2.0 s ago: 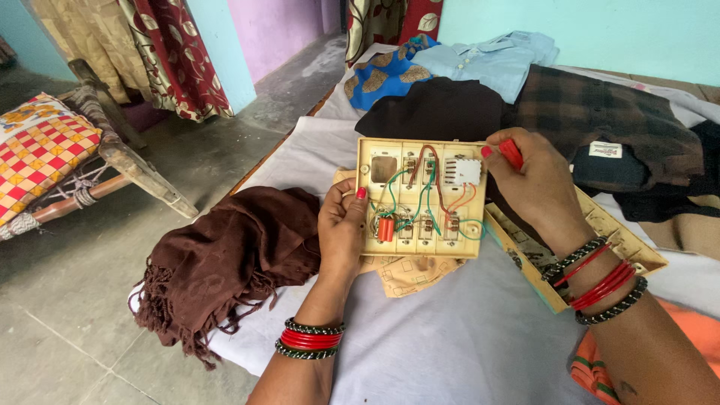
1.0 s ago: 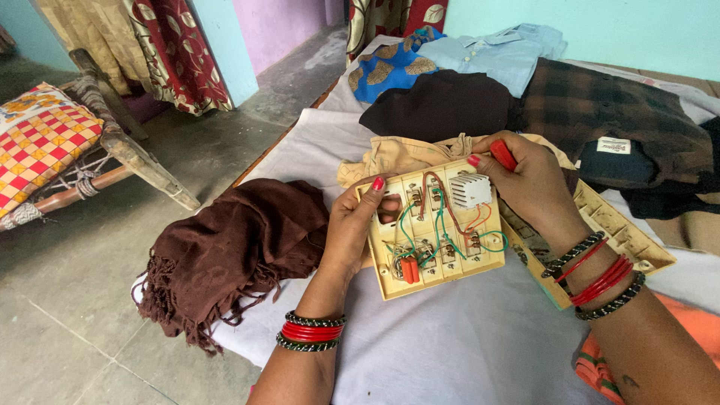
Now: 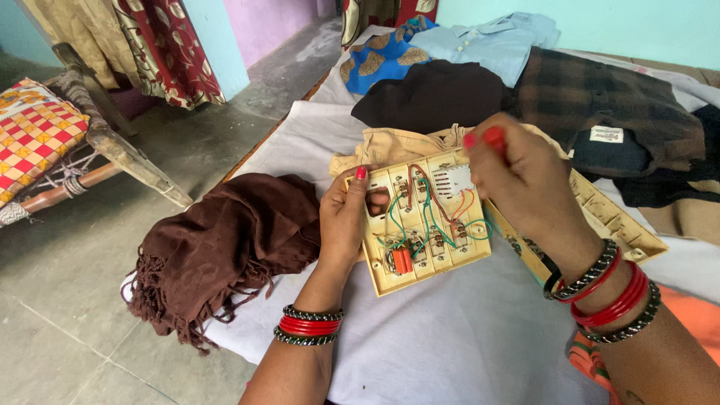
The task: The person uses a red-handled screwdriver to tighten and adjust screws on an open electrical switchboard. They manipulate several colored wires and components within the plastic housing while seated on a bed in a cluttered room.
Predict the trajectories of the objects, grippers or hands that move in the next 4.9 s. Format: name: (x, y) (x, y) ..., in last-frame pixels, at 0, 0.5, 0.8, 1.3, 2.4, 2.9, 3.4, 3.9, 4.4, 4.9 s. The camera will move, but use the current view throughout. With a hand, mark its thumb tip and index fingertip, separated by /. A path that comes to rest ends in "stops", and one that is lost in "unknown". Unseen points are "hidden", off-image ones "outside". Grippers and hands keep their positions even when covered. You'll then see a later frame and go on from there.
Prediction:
cream switchboard panel with wires: (422, 220) (410, 208) (408, 211) (413, 216) (424, 216) (420, 208) stops
red-handled screwdriver: (491, 149) (423, 218) (426, 208) (424, 208) (402, 229) (428, 197) (426, 194) (425, 197) (427, 194) (419, 203)
left hand: (361, 173)/(377, 170) (346, 167)/(363, 167) (347, 168)/(363, 169) (356, 167)/(371, 164) (364, 171)/(373, 151) (364, 175)/(353, 152) (392, 209)/(390, 194) (391, 208)/(388, 196) (393, 210)/(394, 196) (385, 208)/(386, 194)
right hand: (471, 145)/(471, 161) (393, 228)/(392, 212) (399, 219)/(398, 215) (396, 214)/(398, 215) (396, 236)/(393, 222) (407, 205)/(406, 200) (403, 198)/(402, 195) (403, 202)/(403, 194) (407, 198)/(411, 193) (401, 206)/(401, 195)

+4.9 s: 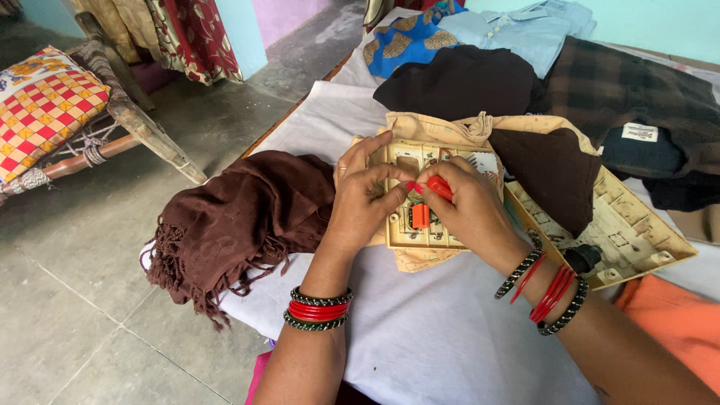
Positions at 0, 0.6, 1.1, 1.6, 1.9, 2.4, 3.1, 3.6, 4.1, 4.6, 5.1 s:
red-handled screwdriver: (442, 189) (434, 191) (437, 188) (437, 190) (439, 188) (444, 187) (458, 186) (454, 192) (454, 187) (455, 190) (456, 184)
left hand: (407, 193)/(408, 179) (402, 179)/(400, 180) (400, 186)/(408, 169) (403, 186)/(401, 177) (407, 188)/(405, 181) (402, 190)/(401, 181) (403, 187)/(400, 179) (404, 185)/(400, 175) (401, 207)/(395, 199) (402, 201)/(401, 191) (405, 194)/(405, 190)
right hand: (424, 191)/(424, 180) (420, 193)/(422, 183) (421, 188)/(423, 181) (420, 190)/(422, 182) (423, 189)/(425, 181) (426, 187)/(427, 177) (436, 193)/(437, 191) (433, 199)/(437, 192) (431, 194)/(435, 187) (432, 198)/(429, 189) (430, 197)/(429, 197)

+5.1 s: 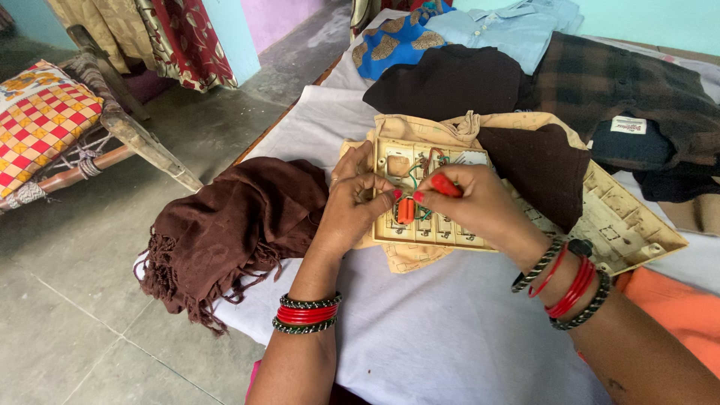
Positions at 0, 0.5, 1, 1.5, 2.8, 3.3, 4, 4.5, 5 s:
red-handled screwdriver: (447, 187) (442, 196) (450, 186) (454, 185) (463, 176) (442, 200) (460, 183) (480, 161) (500, 149)
left hand: (396, 198)/(396, 194) (402, 201)/(403, 195) (396, 207)/(397, 204) (387, 179)/(398, 190) (410, 196)/(407, 178) (379, 169)/(387, 171) (384, 174)/(381, 170) (368, 164)/(378, 176) (339, 155)/(358, 146)
right hand: (422, 200)/(421, 200) (422, 211)/(411, 195) (424, 195)/(418, 191) (421, 191)/(422, 184) (443, 193)/(420, 148) (443, 207)/(425, 192) (433, 189)/(425, 181) (454, 158)/(459, 155) (473, 145)/(472, 144)

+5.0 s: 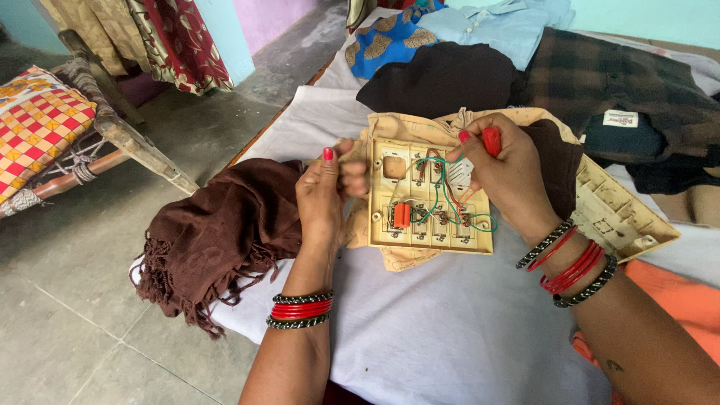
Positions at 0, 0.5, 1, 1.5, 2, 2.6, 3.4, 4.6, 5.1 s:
red-handled screwdriver: (493, 143) (457, 171) (452, 198) (483, 151) (468, 173) (456, 177) (451, 177) (464, 170) (462, 170)
left hand: (331, 151)/(350, 142) (341, 156)/(353, 151) (343, 156)/(355, 151) (363, 163)/(364, 154) (371, 170)/(372, 161) (412, 192)/(412, 180) (408, 196)/(406, 187) (405, 199)/(422, 177) (414, 189)/(409, 180)
right hand: (465, 139)/(464, 138) (444, 171)/(433, 157) (443, 208)/(431, 195) (453, 158)/(452, 151) (442, 186)/(435, 178) (432, 187)/(428, 178) (430, 188)/(427, 180) (439, 186)/(434, 176) (439, 184)/(432, 176)

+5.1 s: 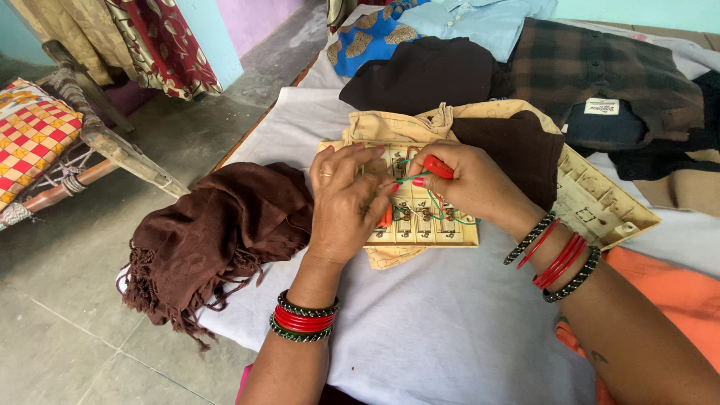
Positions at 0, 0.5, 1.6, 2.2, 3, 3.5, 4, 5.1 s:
cream switchboard panel with wires: (415, 195) (415, 195) (398, 183) (394, 181) (395, 181) (394, 181) (395, 174) (396, 175)
red-handled screwdriver: (441, 169) (435, 172) (431, 181) (423, 186) (414, 189) (418, 187) (453, 161) (423, 158)
left hand: (393, 190)/(388, 181) (390, 194)/(388, 186) (352, 175)/(337, 159) (350, 176)/(334, 161) (349, 176)/(331, 161) (349, 174)/(327, 159) stops
right hand: (419, 184)/(411, 175) (417, 185)/(412, 174) (437, 190)/(417, 175) (428, 182)/(414, 175) (420, 182)/(414, 171) (422, 192)/(405, 173) (437, 127)/(442, 145) (429, 141)/(424, 150)

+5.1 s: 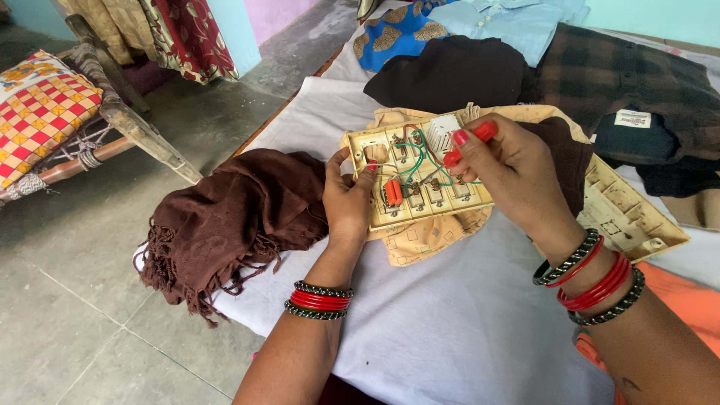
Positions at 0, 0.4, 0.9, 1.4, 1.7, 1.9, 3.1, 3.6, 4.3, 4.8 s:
red-handled screwdriver: (456, 155) (448, 163) (442, 174) (437, 178) (439, 180) (440, 179) (446, 169) (443, 174) (451, 176) (450, 168)
right hand: (463, 138)/(456, 147) (451, 151)/(449, 156) (441, 156)/(462, 155) (436, 177)/(441, 165) (446, 173)/(448, 160) (445, 178)/(443, 163) (458, 168)/(448, 147) (451, 178)/(440, 155) (443, 158)/(469, 156) (434, 170)/(454, 158)

